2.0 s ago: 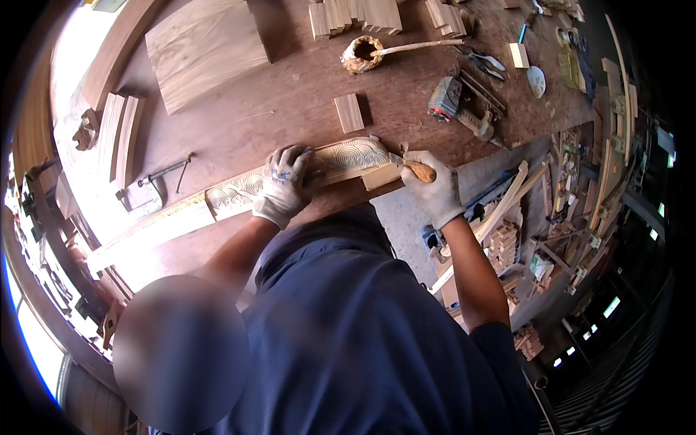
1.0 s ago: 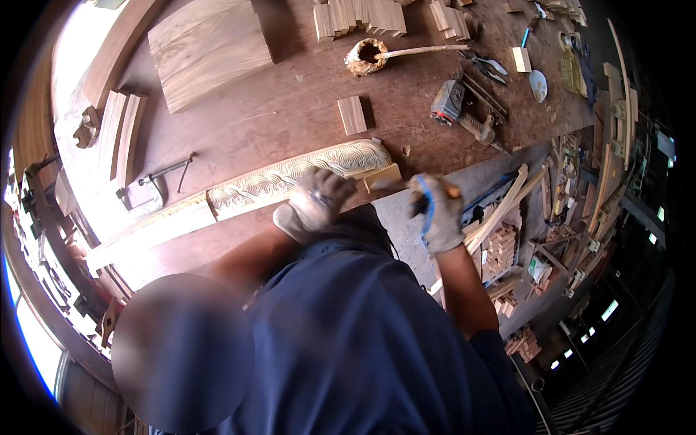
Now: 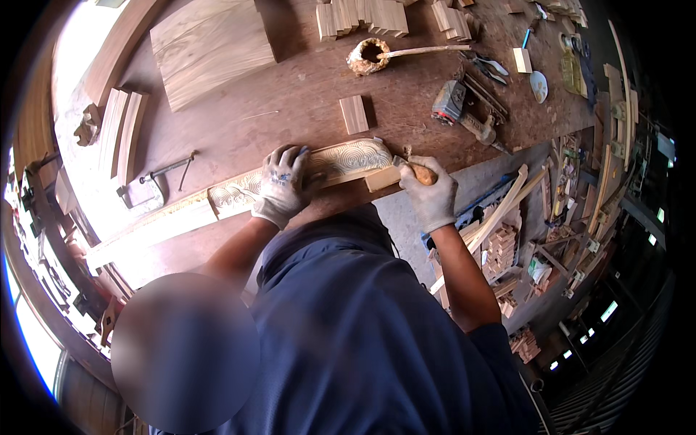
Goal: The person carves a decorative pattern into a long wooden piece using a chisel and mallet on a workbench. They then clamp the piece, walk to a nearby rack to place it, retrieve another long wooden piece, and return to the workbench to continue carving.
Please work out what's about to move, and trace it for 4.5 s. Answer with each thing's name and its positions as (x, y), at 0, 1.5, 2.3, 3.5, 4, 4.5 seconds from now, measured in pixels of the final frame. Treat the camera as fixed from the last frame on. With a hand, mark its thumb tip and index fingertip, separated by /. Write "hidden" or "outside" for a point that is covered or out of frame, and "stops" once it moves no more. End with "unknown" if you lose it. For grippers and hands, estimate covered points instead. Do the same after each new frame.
wooden-handled chisel: (415, 170) (414, 175) (402, 194) (412, 173) (421, 173) (423, 173)
right hand: (404, 168)/(411, 163) (405, 180)/(408, 167) (402, 186)/(400, 189) (403, 179)/(406, 165) (422, 170)/(420, 167) (419, 172)/(420, 167)

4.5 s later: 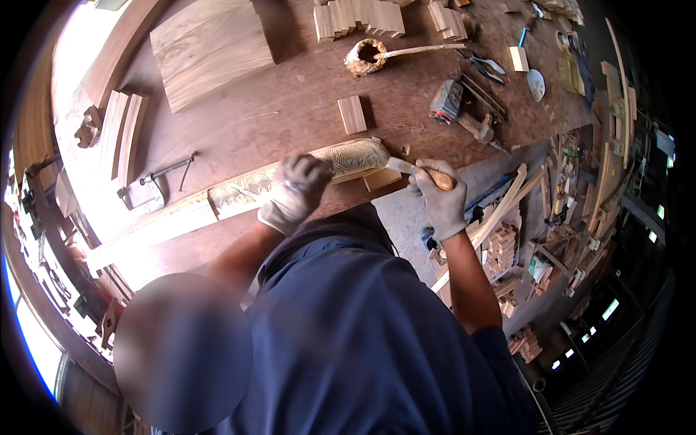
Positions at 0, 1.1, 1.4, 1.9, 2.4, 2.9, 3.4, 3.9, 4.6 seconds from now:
wooden-handled chisel: (421, 172) (414, 171) (414, 170) (415, 169) (395, 195) (413, 174) (409, 176) (407, 178) (413, 177)
left hand: (330, 182)/(330, 164) (312, 170)/(305, 151) (312, 170)/(305, 150) (312, 170)/(306, 150) (353, 208)/(361, 194) (310, 166)/(300, 148) (309, 170)/(302, 152) (308, 169)/(301, 152) (334, 191)/(334, 165)
right hand: (418, 171)/(418, 166) (405, 175)/(407, 164) (407, 174)/(409, 163) (411, 170)/(412, 158) (393, 189)/(391, 192) (406, 177)/(411, 164) (401, 182)/(403, 166) (400, 184)/(402, 167) (417, 174)/(412, 171)

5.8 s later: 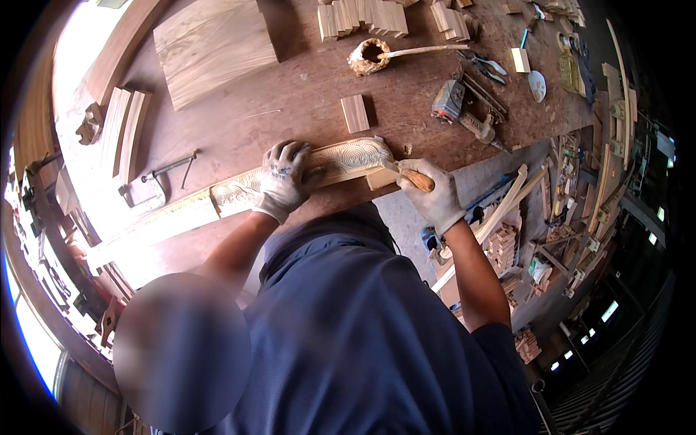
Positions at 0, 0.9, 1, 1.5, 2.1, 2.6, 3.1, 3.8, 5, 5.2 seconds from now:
wooden-handled chisel: (410, 175) (395, 197) (413, 193) (441, 191) (380, 75) stops
left hand: (320, 170)/(311, 147) (348, 207)/(356, 193) (343, 203)/(352, 188) (372, 198)/(386, 172) (301, 189)/(294, 156) stops
right hand: (403, 181)/(405, 166) (400, 190)/(394, 192) (420, 185)/(411, 189) (445, 186)/(441, 186) (420, 129)/(427, 115) (379, 161)/(382, 151) (378, 162)/(383, 152) (398, 157)/(401, 145) (399, 148)/(408, 137) (394, 154)/(400, 142)

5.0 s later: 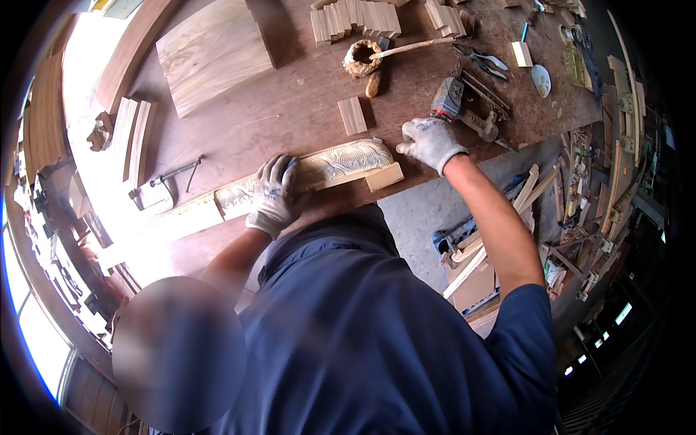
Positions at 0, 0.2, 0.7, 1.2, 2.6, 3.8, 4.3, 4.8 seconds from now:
wooden-handled chisel: (375, 76) (375, 76) (375, 76) (375, 76) (442, 155) (406, 207) (446, 171) (417, 166)
left hand: (305, 192)/(297, 159) (306, 192)/(297, 160) (307, 193)/(297, 159) (311, 194)/(298, 162) (311, 192)/(299, 160) (367, 214)/(356, 210) (308, 173)/(299, 154) (299, 176)/(294, 158)
right hand: (401, 149)/(410, 138) (396, 156)/(402, 143) (391, 156)/(395, 143) (395, 147)/(403, 135) (440, 156)/(445, 151) (408, 193)/(403, 210) (441, 169)/(440, 164) (411, 170)/(410, 162)

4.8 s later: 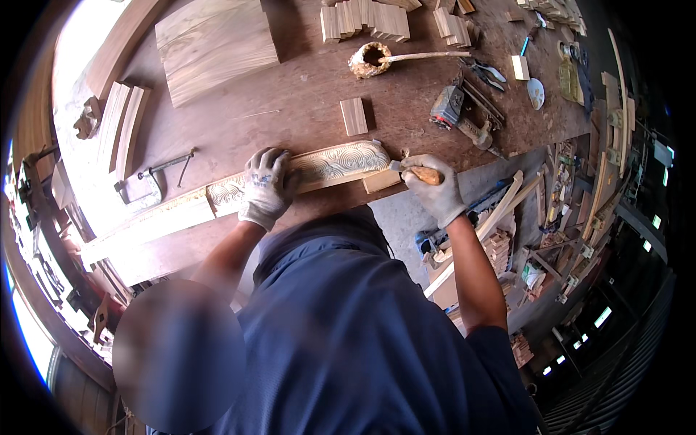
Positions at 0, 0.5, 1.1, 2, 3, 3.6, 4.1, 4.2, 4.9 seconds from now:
wooden-handled chisel: (416, 171) (412, 175) (407, 186) (423, 164) (416, 173) (414, 171) (411, 175) (409, 176) (405, 184)
right hand: (408, 174)/(407, 166) (405, 180)/(403, 166) (403, 192)/(395, 177) (414, 170)/(412, 158) (407, 178)/(407, 165) (406, 177)/(406, 165) (404, 181)/(402, 168) (403, 182)/(402, 168) (399, 189)/(396, 175)

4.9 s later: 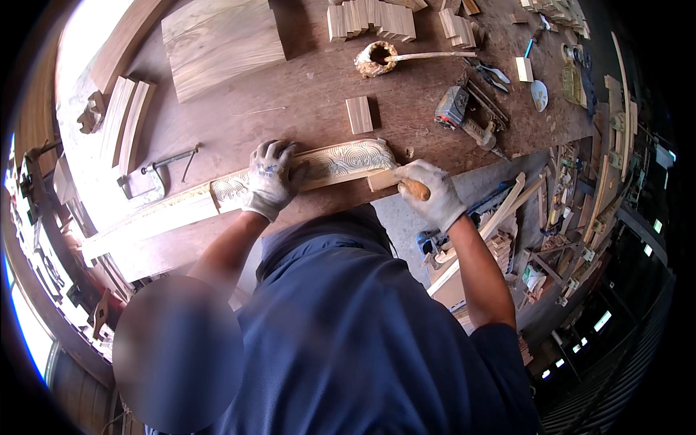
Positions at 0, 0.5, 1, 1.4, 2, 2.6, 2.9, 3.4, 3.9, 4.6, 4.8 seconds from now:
wooden-handled chisel: (409, 183) (422, 169) (396, 196) (417, 179) (408, 187) (429, 168) (392, 199) (413, 181) (409, 184) (408, 175) (423, 166)
right hand: (403, 188)/(400, 174) (412, 175)/(410, 165) (389, 194)/(383, 192) (410, 184)/(408, 171) (402, 191)/(398, 176) (419, 172)/(415, 163) (387, 199)/(380, 194) (407, 186)/(405, 172) (403, 189)/(398, 174) (401, 182)/(398, 168) (413, 172)/(412, 160)

